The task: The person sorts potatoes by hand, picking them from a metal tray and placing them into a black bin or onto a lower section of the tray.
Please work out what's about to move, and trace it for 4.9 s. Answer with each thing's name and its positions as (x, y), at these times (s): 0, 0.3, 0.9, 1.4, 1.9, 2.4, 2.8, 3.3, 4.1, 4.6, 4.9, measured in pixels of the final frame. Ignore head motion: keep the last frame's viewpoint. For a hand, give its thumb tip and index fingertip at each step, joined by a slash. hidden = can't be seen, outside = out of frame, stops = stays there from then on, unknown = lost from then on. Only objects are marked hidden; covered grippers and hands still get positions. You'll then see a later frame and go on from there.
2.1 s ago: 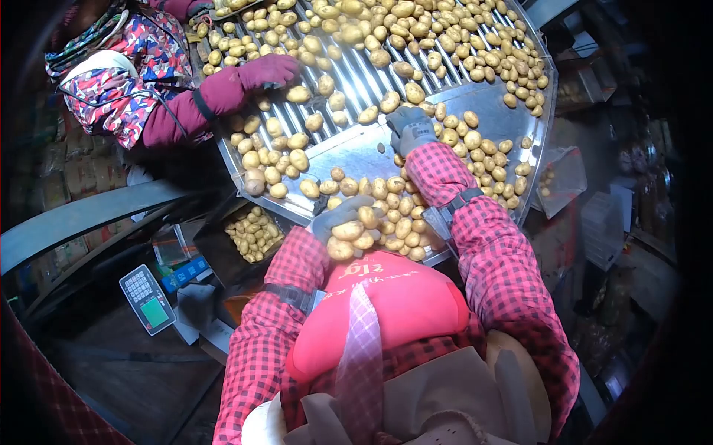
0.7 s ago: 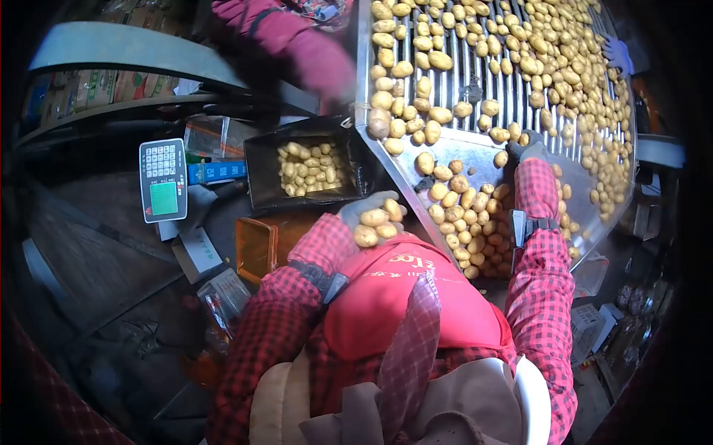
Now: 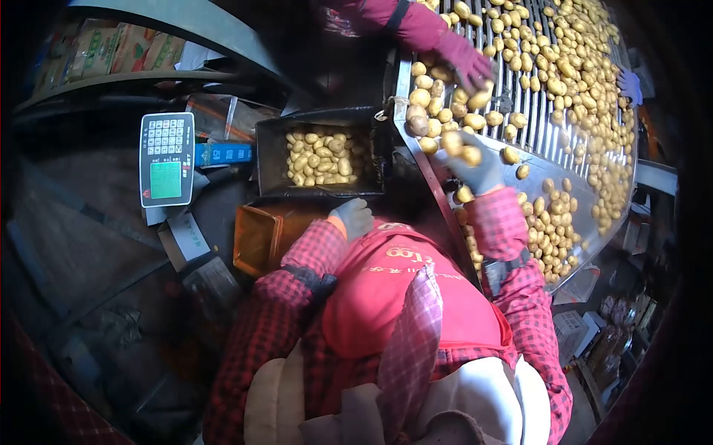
pair of yellow potatoes: (460, 149) (438, 157) hidden hidden hidden hidden hidden hidden hidden hidden hidden
handful of yellow potatoes: hidden hidden hidden hidden hidden (505, 231) (509, 216) (515, 218) (473, 239) (419, 211) (342, 167)
pile of yellow potatoes: (529, 228) (529, 228) (506, 228) (528, 233) (534, 235) (566, 244) (515, 235) (515, 234) (528, 234) (508, 225) (508, 225)
left hand: (364, 224)/(363, 225) (367, 196)/(374, 199) (459, 193)/(458, 194) (496, 210)/(504, 204) (472, 175)/(477, 152) (513, 203)/(516, 226) (511, 234)/(520, 206) (521, 239)/(520, 212) (495, 209)/(494, 228) (416, 173)/(440, 185) (325, 165)/(339, 162)
right hand: (448, 159)/(457, 133) (430, 172)/(442, 143) (542, 221)/(552, 207) (526, 238)/(535, 226) (532, 223)/(540, 209) (523, 232)/(529, 208) (561, 220)/(571, 216) (544, 228)/(550, 222) (511, 221)/(518, 207) (532, 208)/(538, 202) (534, 203)/(541, 193)

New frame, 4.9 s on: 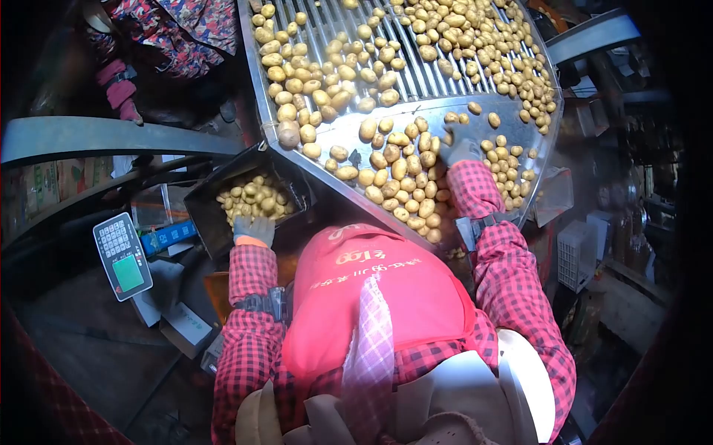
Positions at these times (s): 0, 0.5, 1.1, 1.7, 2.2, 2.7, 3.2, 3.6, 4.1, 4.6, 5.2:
handful of yellow potatoes: hidden (357, 151) (265, 216) hidden hidden hidden hidden hidden hidden hidden hidden
pair of yellow potatoes: hidden hidden hidden hidden hidden hidden hidden (408, 175) (345, 217) (344, 201) (363, 201)
pile of yellow potatoes: (429, 178) (429, 178) (461, 172) (473, 175) (473, 175) (472, 180) (462, 175) (474, 169) (474, 169) (453, 179) (449, 182)
left hand: (240, 210)/(252, 202) (318, 183)/(343, 184) (255, 201)/(265, 198) (357, 176)/(355, 154) (359, 176)/(349, 165) (404, 206)/(395, 188) (366, 185)/(359, 181) (358, 181)/(363, 187) (345, 181)/(358, 192) (342, 174)/(355, 177) (367, 173)/(373, 180)
right hand: (440, 143)/(444, 131) (349, 160)/(349, 140) (432, 180)/(435, 154) (414, 197)/(413, 191) (410, 209)/(409, 198) (466, 198)/(459, 192) (465, 178)/(463, 166) (399, 185)/(400, 171) (373, 176)/(369, 160) (475, 155)/(492, 146) (488, 143)/(501, 133)

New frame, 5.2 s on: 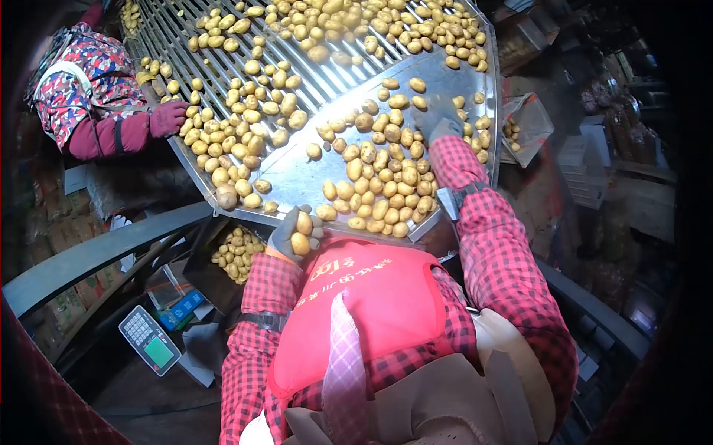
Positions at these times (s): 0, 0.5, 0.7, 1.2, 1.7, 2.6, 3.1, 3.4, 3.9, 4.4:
pair of yellow potatoes: (302, 234) (246, 256) hidden hidden hidden hidden hidden hidden hidden hidden
metal gate plate: (427, 226) (427, 226) (427, 226) (427, 226) (427, 226) (427, 226) (466, 180) (483, 95) (478, 90) (478, 90)
pile of yellow potatoes: (390, 172) (413, 147) (398, 161) (398, 165) (393, 173) (396, 167) (393, 162) (393, 162) (383, 168) (386, 165)
left hand: (292, 209)/(307, 209) (229, 243)/(241, 235) (212, 249)/(223, 245) (292, 185)/(296, 182) (290, 188)/(287, 190) stops
right hand: (414, 114)/(425, 97) (343, 200)/(334, 180) (379, 177)/(380, 170) (399, 152)/(407, 130) (446, 148)/(466, 129) (453, 154)/(466, 140) (452, 180)/(459, 170) (478, 119)/(481, 113) (417, 116)/(423, 91) (385, 173)/(388, 145)

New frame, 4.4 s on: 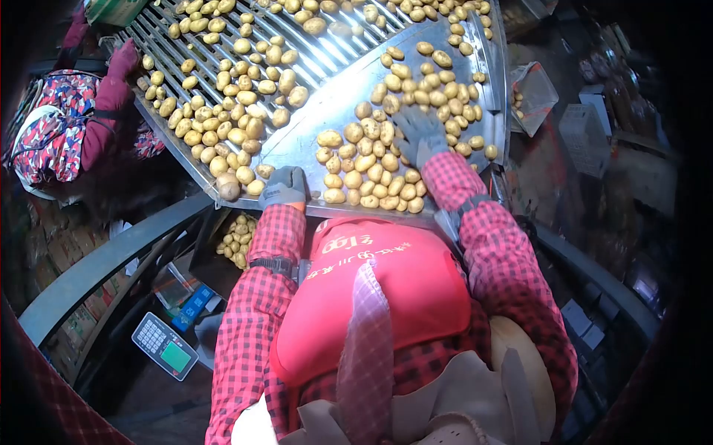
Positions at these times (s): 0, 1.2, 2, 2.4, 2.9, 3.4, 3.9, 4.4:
pile of yellow potatoes: (396, 139) (428, 129) (425, 129) (419, 132) (415, 147) (409, 149) (404, 146) (420, 165)
left hand: (298, 170)/(294, 173) (308, 188)/(301, 185) (310, 188)/(304, 186) (308, 182)/(300, 181) (309, 175)/(300, 180) (303, 178)/(303, 177) (305, 181)/(303, 181) (305, 184)/(302, 182)
right hand: (397, 148)/(397, 118) (317, 182)/(314, 154) (465, 124)/(480, 114) (431, 64)/(444, 47) (433, 123)/(437, 114) (452, 42)/(462, 34) (418, 96)/(433, 92) (395, 141)/(406, 132)

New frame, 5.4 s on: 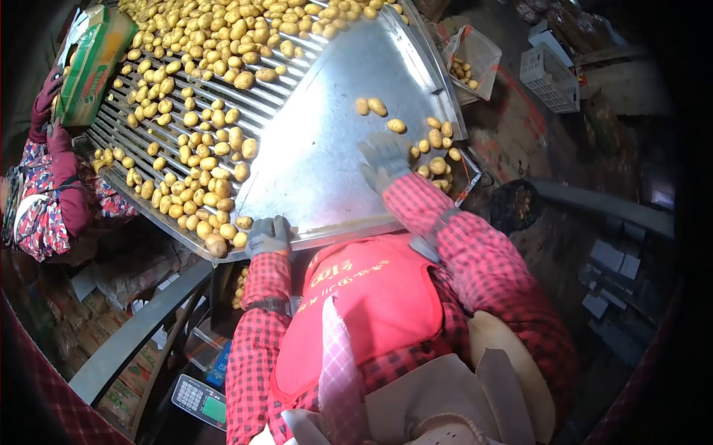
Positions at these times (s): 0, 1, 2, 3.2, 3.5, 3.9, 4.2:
metal gate plate: (411, 53) (411, 53) (406, 50) (409, 161) (417, 165) stops
pile of yellow potatoes: (429, 150) (433, 206) stops
left hand: (286, 220)/(279, 228) (282, 221)/(274, 228) (283, 219)/(275, 228) (277, 218)/(273, 229) (282, 222)/(278, 228) (277, 218)/(276, 218) (272, 160)/(269, 156)
right hand: (363, 164)/(363, 143) (392, 199)/(396, 180) (421, 83)/(418, 67) (411, 165)/(396, 156) (425, 171)/(412, 162) stops

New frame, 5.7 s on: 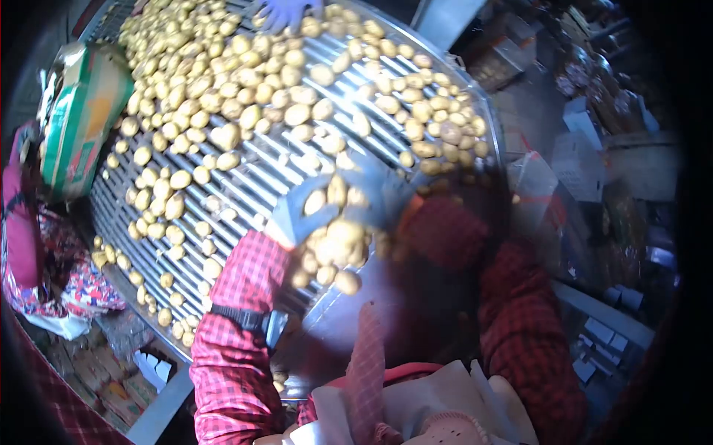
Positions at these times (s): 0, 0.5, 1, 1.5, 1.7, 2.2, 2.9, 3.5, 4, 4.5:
heap of yellow potatoes: (336, 236) (391, 249) (419, 256) (433, 287) (429, 295) (417, 299) (414, 314) (411, 289) (389, 320) (376, 330)
left hand: (335, 212)/(332, 179) (339, 105)/(326, 82) (413, 157)/(413, 121) (391, 305)/(392, 273) (306, 308)/(281, 290) (279, 310)/(250, 292) (280, 309)/(252, 291) (278, 310)/(249, 292) (281, 316)/(252, 298) (232, 336)/(216, 333)
right hand: (348, 200)/(342, 171) (398, 81)/(407, 56) (412, 126)/(422, 119) (429, 149)/(434, 134) (421, 104)/(432, 87) (407, 174)/(414, 160) (385, 277)/(375, 250) (460, 162)/(471, 154) (425, 278)/(434, 255) (423, 295)/(426, 275)

